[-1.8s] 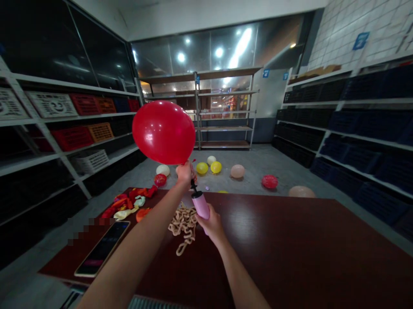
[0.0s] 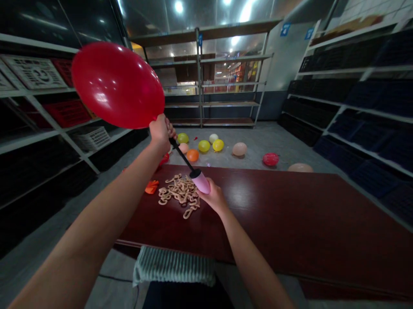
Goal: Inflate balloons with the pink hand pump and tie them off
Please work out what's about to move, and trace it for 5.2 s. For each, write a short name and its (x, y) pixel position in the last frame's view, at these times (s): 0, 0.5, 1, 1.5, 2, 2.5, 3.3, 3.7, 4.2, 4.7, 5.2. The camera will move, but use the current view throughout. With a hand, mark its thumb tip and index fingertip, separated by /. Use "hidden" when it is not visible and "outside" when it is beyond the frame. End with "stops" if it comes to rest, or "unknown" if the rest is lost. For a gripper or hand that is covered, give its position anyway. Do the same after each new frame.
red balloon: (118, 85) (182, 76) (159, 101) (104, 83) (166, 100) (118, 124) (26, 221) (115, 177) (88, 162) (48, 178) (125, 160)
pink hand pump: (201, 182) (214, 171) (203, 179) (190, 184) (200, 174) (193, 183) (188, 212) (196, 208) (193, 208) (187, 210) (199, 202)
left hand: (168, 118)/(166, 126) (201, 116)/(201, 128) (192, 140)/(192, 149) (162, 112)/(161, 127) (195, 120)/(195, 133) (172, 152)/(173, 161) (104, 173)/(123, 190) (161, 179)/(163, 194) (154, 175)/(156, 192) (114, 173)/(118, 193) (170, 172)/(173, 189)
right hand: (198, 191)/(202, 181) (201, 185)/(208, 181) (198, 188)/(204, 180) (196, 192)/(202, 181) (201, 184)/(209, 179) (198, 190)/(203, 180) (207, 210)/(207, 198) (206, 209)/(209, 198) (205, 208)/(206, 197) (204, 210)/(205, 199) (206, 204)/(211, 195)

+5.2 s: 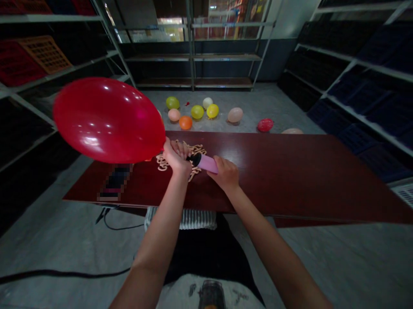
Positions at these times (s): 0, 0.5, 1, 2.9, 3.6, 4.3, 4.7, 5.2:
red balloon: (108, 120) (28, 119) outside (202, 106) (201, 114) (214, 107) (219, 105) (208, 109)
pink hand pump: (208, 164) (195, 170) (199, 166) (195, 190) stops
beige S-shaped balloon clip: hidden hidden hidden hidden hidden hidden (201, 143) (198, 132)
left hand: (168, 136)/(174, 154) (136, 135)/(143, 155) (119, 127)/(130, 149) unknown
right hand: (207, 168)/(212, 159) (205, 171)/(206, 162) (208, 169)/(209, 161) (204, 146)/(196, 138) (205, 147)/(202, 149) (210, 139)/(208, 140) (212, 137)/(210, 136) (203, 140)/(201, 141)

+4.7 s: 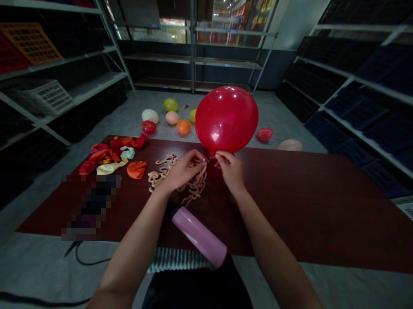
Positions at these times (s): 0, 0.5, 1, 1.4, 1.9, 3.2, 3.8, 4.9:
red balloon: (226, 119) (214, 124) (209, 128) (209, 129) (211, 129) (223, 133) (214, 129) (190, 132)
beige S-shaped balloon clip: (203, 164) (201, 152) (207, 160) hidden hidden hidden hidden (215, 166)
left hand: (205, 164)/(203, 163) (200, 152)/(199, 147) (210, 166)/(211, 156) (209, 164)/(211, 158) (204, 160)/(209, 159) (206, 157)/(206, 156) (209, 162)/(210, 159) (208, 168)/(212, 168)
right hand: (216, 155)/(213, 154) (206, 161)/(203, 160) (206, 161)/(204, 161) (206, 162)/(205, 163) (206, 161)/(199, 152) (195, 172)/(192, 170) (198, 168)/(196, 168) (215, 156)/(216, 162)

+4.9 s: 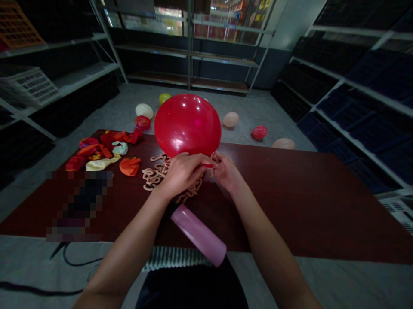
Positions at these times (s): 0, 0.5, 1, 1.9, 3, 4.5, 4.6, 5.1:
red balloon: (188, 126) (210, 123) (208, 125) (218, 125) (212, 126) (203, 123) (203, 123) (202, 119)
beige S-shaped balloon clip: (214, 162) (209, 168) (203, 162) (198, 157) (207, 168) (211, 153) (209, 150) (208, 154)
left hand: (206, 164)/(210, 164) (204, 162)/(209, 157) (202, 154)/(199, 154) (195, 147)/(192, 150) (210, 157)/(206, 157) (207, 160)/(215, 151) (206, 158)/(212, 150) (205, 154)/(205, 156)
right hand: (213, 152)/(214, 158) (209, 156)/(208, 165) (204, 158)/(203, 160) (206, 158)/(202, 161) (203, 163)/(202, 161) (206, 157)/(206, 156) stops

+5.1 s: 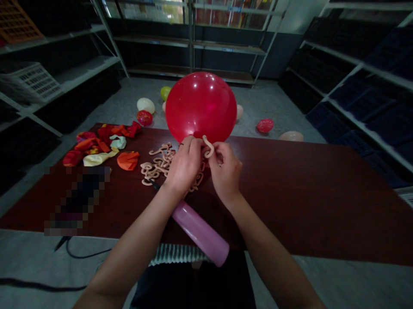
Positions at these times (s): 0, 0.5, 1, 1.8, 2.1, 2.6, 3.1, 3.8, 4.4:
red balloon: (201, 107) (207, 109) (221, 117) (210, 113) (205, 114) (217, 114) (216, 116) (216, 116) (208, 117)
beige S-shaped balloon clip: (208, 147) (207, 149) (206, 152) (218, 150) (212, 152) (203, 154) (207, 151) (214, 153) (198, 153)
left hand: (205, 147)/(205, 149) (205, 146)/(203, 148) (203, 147)/(204, 152) (208, 151)/(214, 145) (207, 148)/(205, 149) (195, 138)/(192, 145) (208, 146)/(207, 144) (210, 150)/(213, 141) (199, 139)/(195, 144)
right hand: (209, 151)/(208, 149) (206, 152)/(204, 151) (206, 153)/(202, 153) (209, 148)/(208, 147) (204, 150)/(203, 150) (200, 152)/(199, 154) (201, 152)/(201, 145) (206, 154)/(206, 149) (197, 155)/(197, 155)

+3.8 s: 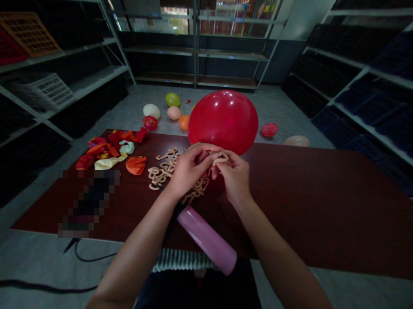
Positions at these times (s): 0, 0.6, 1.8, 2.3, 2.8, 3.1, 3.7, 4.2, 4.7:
red balloon: (223, 123) (216, 124) (222, 124) (222, 123) (221, 121) (219, 124) (220, 118) (215, 93) hidden
beige S-shaped balloon clip: (221, 159) (205, 159) (196, 155) (200, 153) (195, 155) (197, 155) (194, 151) (208, 122) hidden
left hand: (217, 156)/(220, 147) (208, 146)/(202, 150) (187, 136)/(197, 147) (199, 140)/(206, 148) (187, 135)/(194, 145) (190, 135)/(195, 146) (186, 135)/(192, 145) (203, 122)/(210, 127) unknown
right hand: (213, 160)/(213, 155) (204, 160)/(204, 161) (204, 163)/(201, 164) (208, 161)/(203, 161) (204, 163)/(199, 163) (206, 162)/(202, 164) (207, 162)/(202, 162) (214, 160)/(208, 148) (210, 164)/(202, 158)

